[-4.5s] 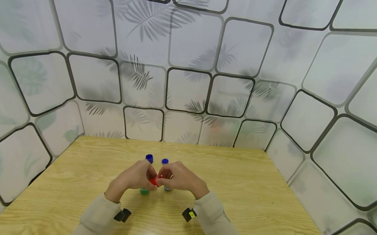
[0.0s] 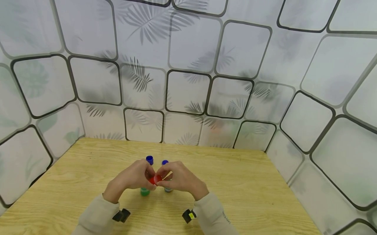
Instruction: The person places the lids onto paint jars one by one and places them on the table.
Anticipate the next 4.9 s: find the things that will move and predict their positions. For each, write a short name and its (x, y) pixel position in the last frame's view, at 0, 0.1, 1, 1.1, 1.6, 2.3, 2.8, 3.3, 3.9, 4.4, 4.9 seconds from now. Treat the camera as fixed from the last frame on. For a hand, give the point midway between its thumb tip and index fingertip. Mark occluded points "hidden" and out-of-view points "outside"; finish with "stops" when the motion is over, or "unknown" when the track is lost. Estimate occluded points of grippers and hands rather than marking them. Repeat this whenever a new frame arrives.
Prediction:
red paint jar: (152, 180) (152, 180) (152, 180) (152, 180) (152, 180) (153, 179) (151, 175) (141, 174) (136, 179) stops
red jar lid: (157, 178) (157, 178) (158, 180) (158, 180) (158, 178) (159, 177) (156, 174) (143, 171) (137, 174) stops
left hand: (157, 186) (157, 186) (157, 186) (157, 186) (157, 186) (158, 183) (156, 179) (143, 176) (138, 178) (137, 180) (140, 171)
right hand: (156, 181) (157, 181) (156, 181) (156, 181) (156, 181) (157, 179) (159, 174) (161, 181) (163, 188) stops

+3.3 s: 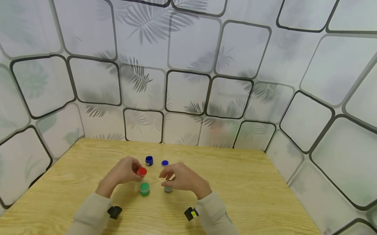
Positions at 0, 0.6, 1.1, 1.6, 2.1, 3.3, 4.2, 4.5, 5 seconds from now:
red paint jar: (140, 174) (136, 179) stops
red jar lid: (143, 171) (137, 174) stops
blue paint jar: (149, 161) (149, 161) (149, 161) (149, 161) (149, 161) (150, 159) (149, 164) (148, 166) (148, 169)
left hand: (143, 176) (137, 179) (136, 180) (140, 171) (146, 164) (149, 161) (149, 167) (149, 170) (149, 174)
right hand: (161, 181) (162, 188) (162, 188) (163, 186) (164, 185) (166, 185) (168, 168) (164, 166) (164, 166)

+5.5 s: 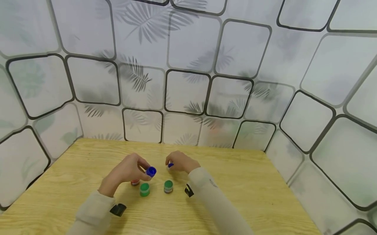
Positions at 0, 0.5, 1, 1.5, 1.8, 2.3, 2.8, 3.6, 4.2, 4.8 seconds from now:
blue paint jar: (151, 172) (154, 173) (157, 174) stops
blue jar lid: (170, 165) (169, 168) (165, 171) (164, 171) (164, 171) (164, 172) (163, 173) stops
left hand: (151, 175) (155, 177) (158, 178) (159, 177) stops
right hand: (167, 167) (165, 169) (162, 171) (162, 172) (161, 172) stops

